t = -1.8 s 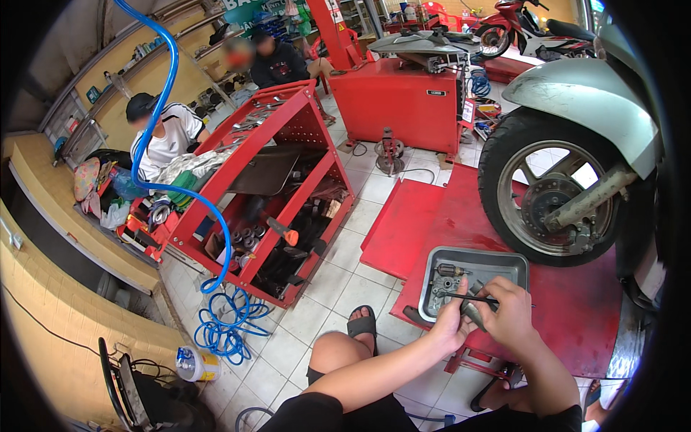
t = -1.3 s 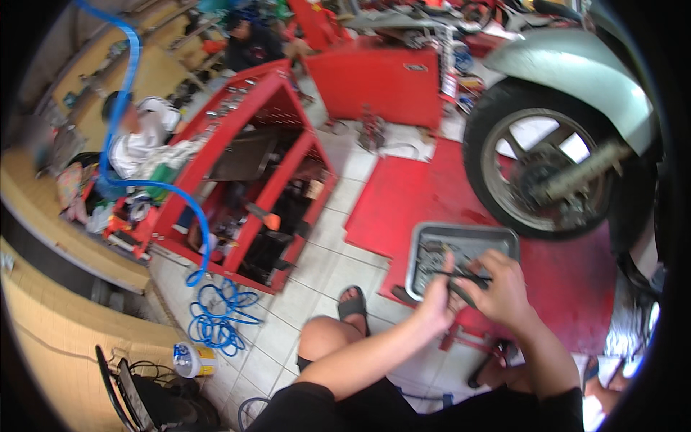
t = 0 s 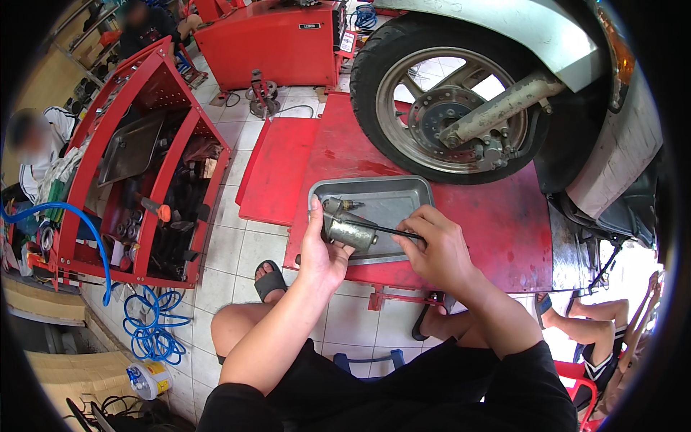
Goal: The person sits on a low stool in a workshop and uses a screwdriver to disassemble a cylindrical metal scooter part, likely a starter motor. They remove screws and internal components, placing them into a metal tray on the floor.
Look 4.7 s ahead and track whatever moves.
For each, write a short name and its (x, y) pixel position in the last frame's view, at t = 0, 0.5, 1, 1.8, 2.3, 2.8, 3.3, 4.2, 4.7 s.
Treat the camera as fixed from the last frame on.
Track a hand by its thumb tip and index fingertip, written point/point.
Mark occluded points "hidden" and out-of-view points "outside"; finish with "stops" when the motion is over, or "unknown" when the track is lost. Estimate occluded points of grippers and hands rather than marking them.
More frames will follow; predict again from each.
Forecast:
left hand: (309, 199)/(338, 204) (312, 199)/(336, 205) (312, 200)/(336, 206) (309, 200)/(335, 203) (316, 200)/(339, 206) (332, 203)/(341, 206) (338, 203)/(336, 206) (313, 194)/(334, 199) (327, 197)/(343, 206)
right hand: (401, 240)/(406, 232) (399, 242)/(403, 231) (395, 244)/(397, 231) (396, 242)/(394, 228) (393, 243)/(391, 227) (393, 238)/(389, 231) (399, 243)/(408, 232) (397, 241)/(401, 231) (407, 237)/(406, 228)

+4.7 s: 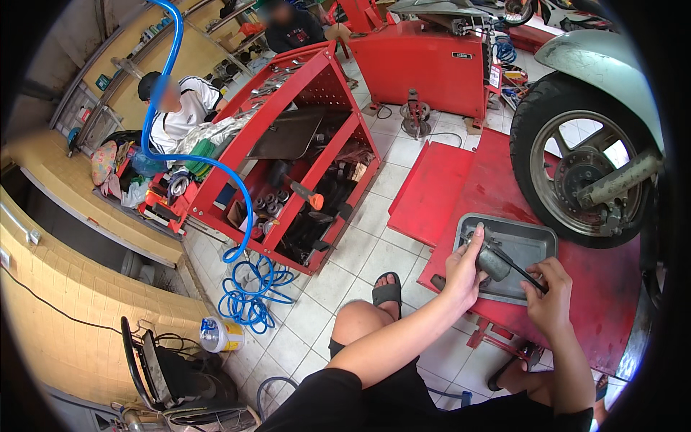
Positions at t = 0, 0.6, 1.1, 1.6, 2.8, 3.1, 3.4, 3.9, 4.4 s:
long black screwdriver shaft: (518, 269) (518, 268) (517, 269) (519, 271) (511, 270) (504, 277) (513, 273) (513, 279) (518, 272)
right hand: (530, 280)/(533, 271) (531, 281)/(534, 270) (528, 285)/(532, 270) (528, 282)/(530, 273) (521, 282)/(522, 277) (510, 291)/(508, 291) (520, 286)/(529, 282) (519, 290)/(520, 290) (526, 282)/(533, 278)

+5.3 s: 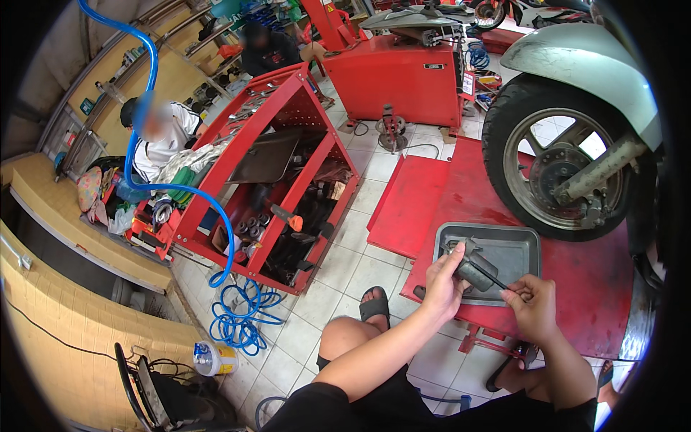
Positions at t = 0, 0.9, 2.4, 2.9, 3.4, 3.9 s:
right hand: (506, 294)/(512, 292) (506, 294)/(511, 294) (512, 290)/(514, 288) (514, 290)/(517, 282) (508, 291)/(513, 291) (500, 295)/(499, 310)

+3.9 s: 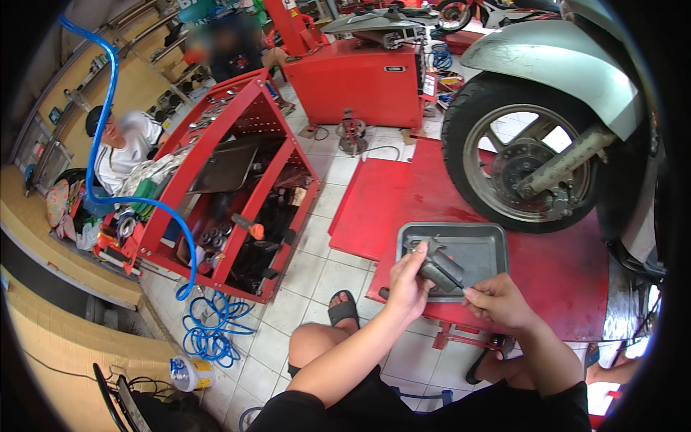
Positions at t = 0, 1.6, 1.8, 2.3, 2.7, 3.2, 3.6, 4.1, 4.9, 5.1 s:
cylindrical metal starter motor: (439, 269) (439, 270) (437, 270) (427, 266) (394, 245) (400, 246) (396, 247) (420, 261) (450, 270) (452, 277)
long black screwdriver shaft: (462, 288) (463, 285) (461, 282) (464, 273) (492, 273) (488, 284) (490, 277) (471, 263) (479, 257) (480, 264)
left hand: (418, 245)/(436, 248) (417, 245)/(431, 248) (415, 245)/(430, 248) (405, 239)/(420, 241) (363, 221)/(378, 226) (361, 221)/(394, 227) (363, 224)/(395, 227) (390, 231)/(415, 238) (423, 248)/(435, 241) (425, 248)/(430, 236)
right hand: (467, 292)/(467, 307) (467, 291)/(470, 299) (466, 289)/(470, 295) (473, 283)/(477, 284) (487, 279)/(488, 273) (488, 290)/(487, 286) (489, 285)/(489, 277) (468, 271)/(459, 276) (454, 284)/(463, 285) (460, 279)/(467, 289)

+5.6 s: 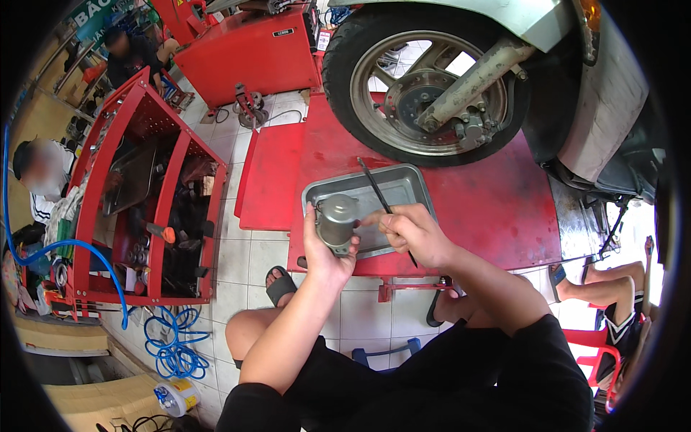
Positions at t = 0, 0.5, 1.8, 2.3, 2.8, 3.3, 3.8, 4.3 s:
cylindrical metal starter motor: (336, 221) (323, 223) (300, 226) (316, 221) (329, 223) (340, 223) stops
long black screwdriver shaft: (388, 211) (387, 223) (368, 208) (358, 228) (358, 230) (362, 234) stops
left hand: (307, 207)/(344, 210) (295, 208)/(332, 207) (273, 214)/(302, 205) (276, 209)/(317, 204) (281, 212)/(315, 203) (293, 214)/(323, 207) stops
right hand: (383, 224)/(368, 230) (384, 234)/(368, 225) (359, 222)/(359, 223) (353, 257)/(351, 253) (342, 247)/(339, 246) (343, 250)/(339, 251) (351, 245)/(342, 250) (350, 245)/(340, 249)

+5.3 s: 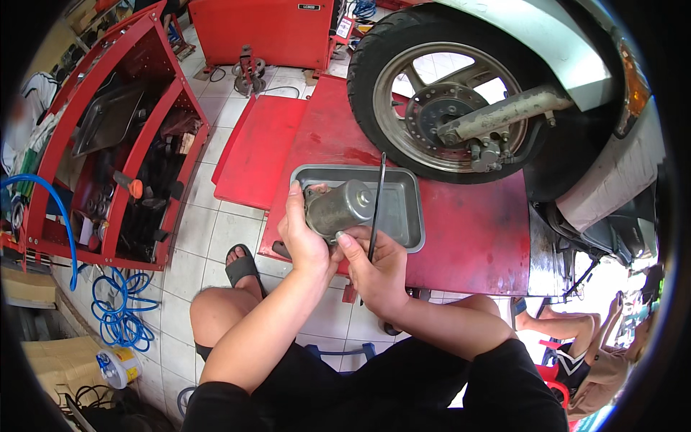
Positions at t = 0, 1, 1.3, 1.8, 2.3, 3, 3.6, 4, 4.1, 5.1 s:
cylindrical metal starter motor: (338, 210) (341, 214) (339, 213) (334, 208) (290, 197) (322, 216) (338, 228) (341, 230) stops
long black screwdriver shaft: (375, 226) (371, 223) (366, 223) (363, 222) (408, 238) (447, 207) (430, 228) (424, 230) (422, 225) (425, 233)
left hand: (286, 188)/(319, 188) (290, 187)/(321, 190) (288, 187)/(318, 190) (287, 188)/(315, 189) (261, 188)/(292, 183) (293, 197)/(324, 200) (305, 200)/(334, 208) (308, 201)/(333, 209) stops
right hand: (340, 239)/(337, 237) (334, 244)/(341, 242) (333, 243)/(340, 242) (335, 241)/(336, 244) (410, 203)/(396, 192) (449, 207)/(427, 205) (421, 231)/(406, 230) (410, 233)/(405, 217) (411, 228)/(409, 205) (399, 251)/(396, 217)

